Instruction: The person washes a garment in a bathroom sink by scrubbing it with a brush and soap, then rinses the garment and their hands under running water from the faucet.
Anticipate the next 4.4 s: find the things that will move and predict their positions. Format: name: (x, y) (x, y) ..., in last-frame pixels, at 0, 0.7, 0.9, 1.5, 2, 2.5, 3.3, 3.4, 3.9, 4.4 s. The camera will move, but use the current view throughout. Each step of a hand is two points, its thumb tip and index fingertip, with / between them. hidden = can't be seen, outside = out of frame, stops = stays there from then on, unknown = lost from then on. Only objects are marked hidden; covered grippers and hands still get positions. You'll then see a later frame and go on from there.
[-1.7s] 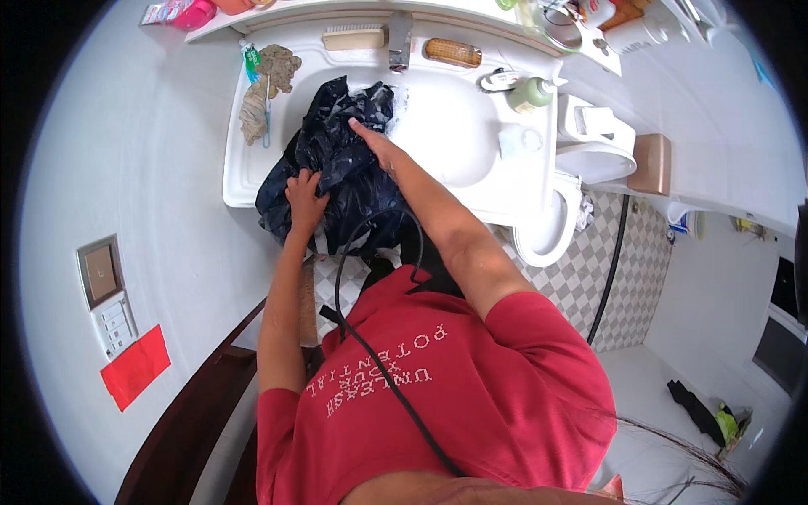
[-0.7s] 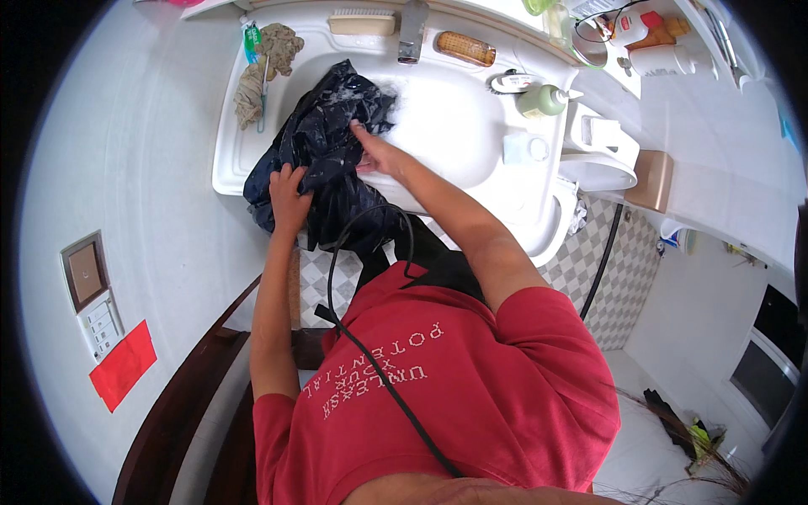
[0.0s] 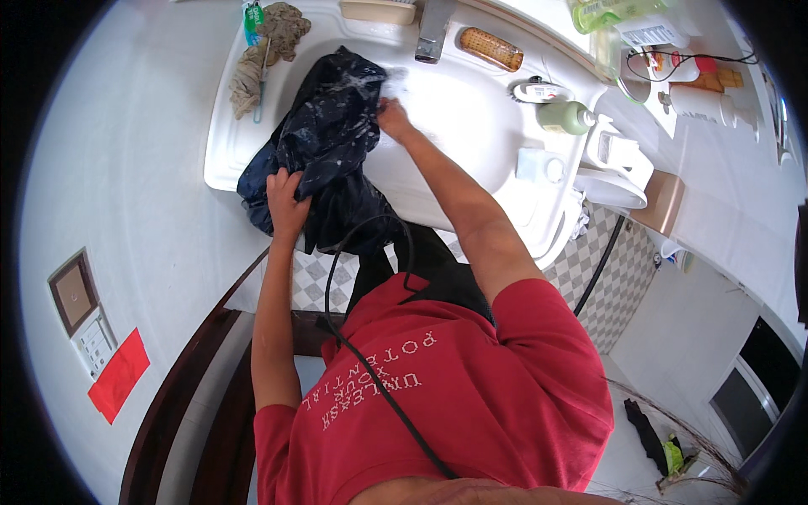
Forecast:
metal faucet lever: (436, 18) (436, 18) (436, 18) (436, 18) (436, 18) (436, 18) (417, 12) (406, 9) stops
left hand: (306, 190)/(303, 172) (311, 196)/(307, 177) (312, 195)/(308, 176) (318, 183)/(312, 162) (317, 178)/(313, 159) (316, 181)/(311, 162) (317, 186)/(312, 166) stops
right hand: (377, 112)/(377, 104) (403, 113)/(403, 109) (406, 112)/(405, 107) (433, 167)/(435, 161) (437, 164)/(438, 161) (429, 161)/(435, 157) (453, 18)/(431, 25) (462, 51)/(448, 54) (403, 62)/(402, 76) (419, 78)/(411, 77)

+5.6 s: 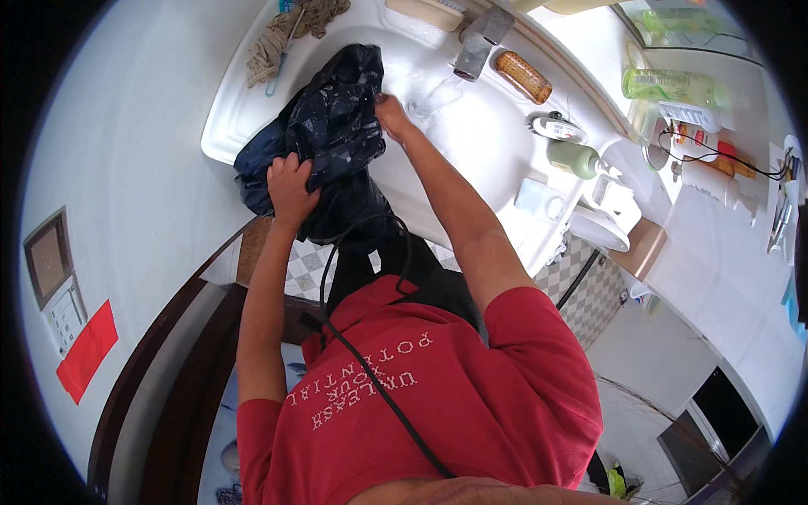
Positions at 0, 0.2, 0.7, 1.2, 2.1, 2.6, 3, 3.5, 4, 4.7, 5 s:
dark navy garment: (326, 144) (311, 158) (322, 149) (325, 151) (331, 155) (334, 160) (334, 160) (337, 157) (337, 158) (337, 167) (345, 166)
left hand: (317, 180)/(312, 160) (302, 195)/(295, 175) (310, 188)/(306, 167) unknown
right hand: (369, 99)/(364, 101) (366, 125)/(369, 122) (389, 105)/(386, 106) (398, 70)/(393, 75) (379, 103)/(388, 116) (415, 128)/(411, 120) (414, 132)/(411, 119) (417, 124)/(416, 106) (403, 79)/(398, 84) (360, 181)/(342, 122) (427, 135)/(450, 109)

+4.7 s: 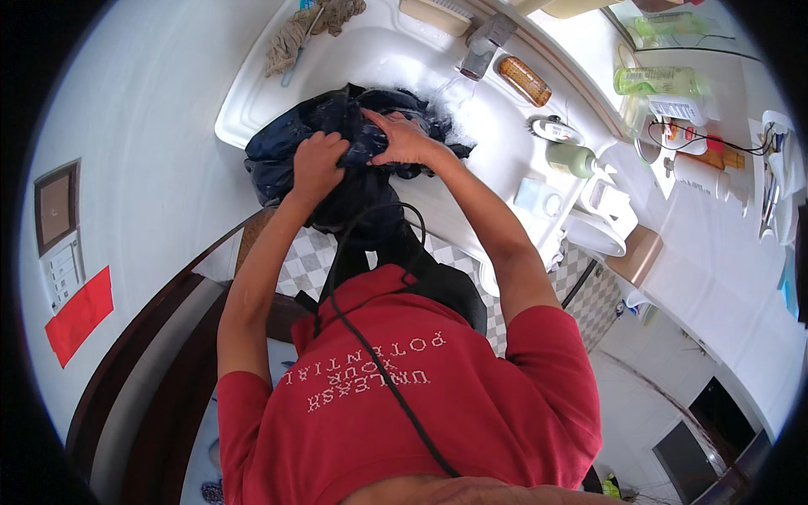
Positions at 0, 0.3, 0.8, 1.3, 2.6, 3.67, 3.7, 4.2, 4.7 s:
dark navy garment: (353, 154) (361, 155) (364, 161) (368, 169) (373, 162) (371, 137) (371, 138) (375, 133) (376, 134)
left hand: (340, 164)/(346, 146) (419, 132)/(431, 126) (472, 98)/(469, 90) (426, 108)/(423, 88) (406, 152)/(394, 98) (408, 157)/(415, 131) (408, 157)/(415, 131) (400, 162)/(411, 136) (434, 114)/(421, 130)
right hand: (374, 170)/(362, 112) (442, 133)/(466, 111) (454, 127)/(456, 122) (456, 122)/(465, 110) (489, 140)/(475, 120) (429, 117)/(433, 107) (428, 118)/(432, 108) (438, 111)/(440, 98) (452, 86)/(456, 96)

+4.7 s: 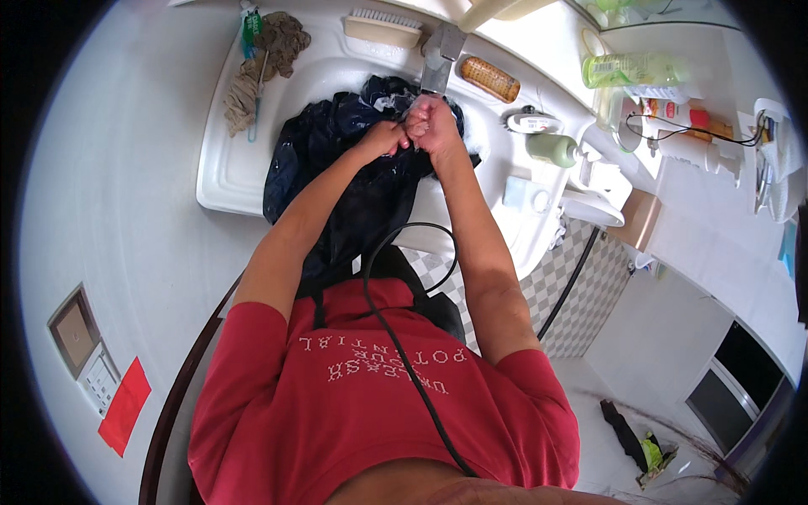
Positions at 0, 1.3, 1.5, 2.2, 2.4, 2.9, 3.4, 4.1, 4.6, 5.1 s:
dark navy garment: (356, 162) (360, 162) (368, 156) (404, 156) (409, 159) (402, 162) (393, 154) (408, 167) (408, 159) (409, 168)
left hand: (409, 128)/(400, 146) (315, 210)/(300, 183) (310, 191)/(320, 172) (382, 148)/(388, 121) (379, 150)/(380, 131) (381, 147)/(381, 134) (344, 166)/(354, 138) (378, 145)/(388, 118) (375, 138)/(377, 111) (365, 149)/(353, 126)
right hand: (421, 98)/(427, 108) (394, 120)/(392, 106) (401, 122)/(403, 109) (409, 141)/(424, 113) (384, 130)/(386, 107) (385, 115)/(394, 111) (399, 124)/(415, 129) (395, 116)/(404, 124) (388, 118)/(402, 117) (389, 132)/(399, 131)

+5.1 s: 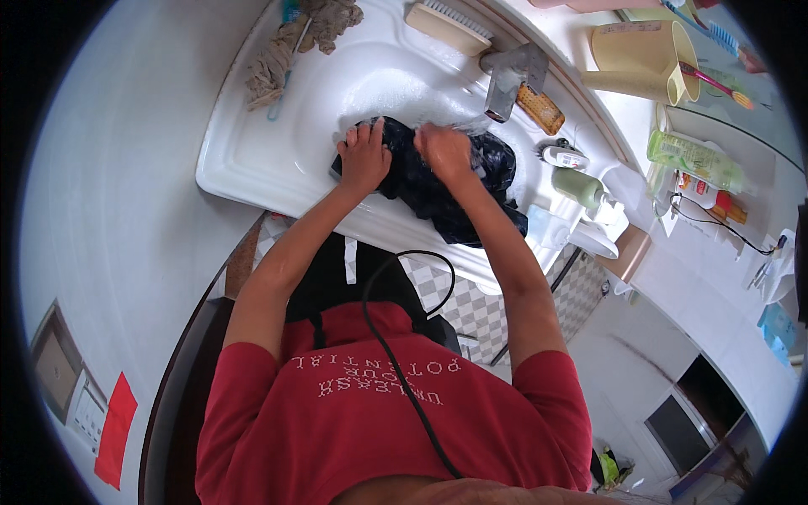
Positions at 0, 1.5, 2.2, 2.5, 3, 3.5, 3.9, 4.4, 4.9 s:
dark navy garment: (432, 177) (457, 175) (450, 174) (447, 169) (410, 146) (397, 146) (400, 150) (414, 156) (410, 144)
left hand: (388, 148)/(380, 121) (401, 184)/(410, 140) (399, 141)/(402, 123) (380, 140)/(380, 135) (344, 144)/(352, 118) (407, 121)/(406, 96) (408, 121)/(403, 105) (389, 160)/(399, 135) (422, 141)/(425, 125)
right hand: (418, 135)/(428, 136) (428, 185)/(441, 193) (415, 114)/(423, 118) (409, 110)/(417, 117) (428, 164)/(439, 179) (415, 108)/(425, 101) (435, 102)/(439, 97) (427, 177)/(450, 164) (441, 147)/(444, 153)

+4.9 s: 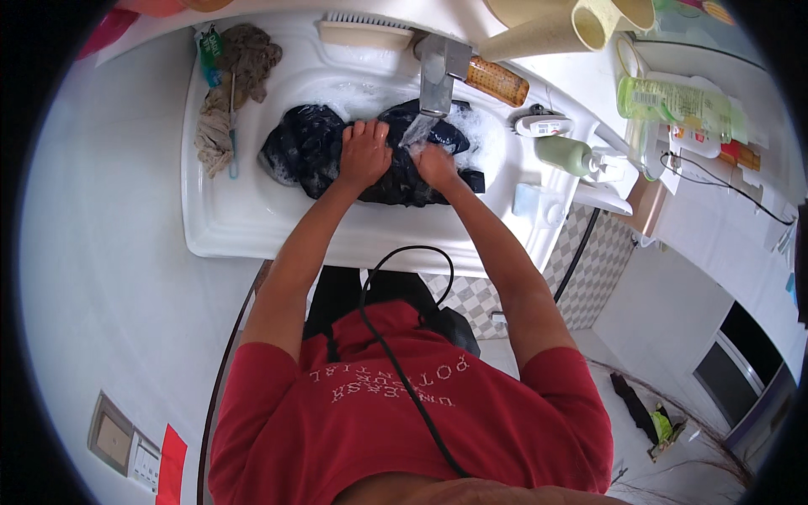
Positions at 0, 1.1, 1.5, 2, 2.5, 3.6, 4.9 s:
dark navy garment: (379, 154) (376, 164) (383, 167) (383, 149) (379, 153) (392, 167) (368, 191)
left hand: (388, 148)/(386, 132) (357, 216)/(369, 203) (389, 204)/(383, 176) (384, 169)/(388, 145) (335, 151)/(329, 121) (302, 187)/(299, 182) (203, 188)/(202, 164)
right hand: (412, 147)/(419, 151) (371, 139)/(374, 117) (408, 173)/(421, 176) (406, 136)/(414, 136) (414, 120)/(424, 129) (362, 117)/(373, 110) (559, 163)/(588, 147)

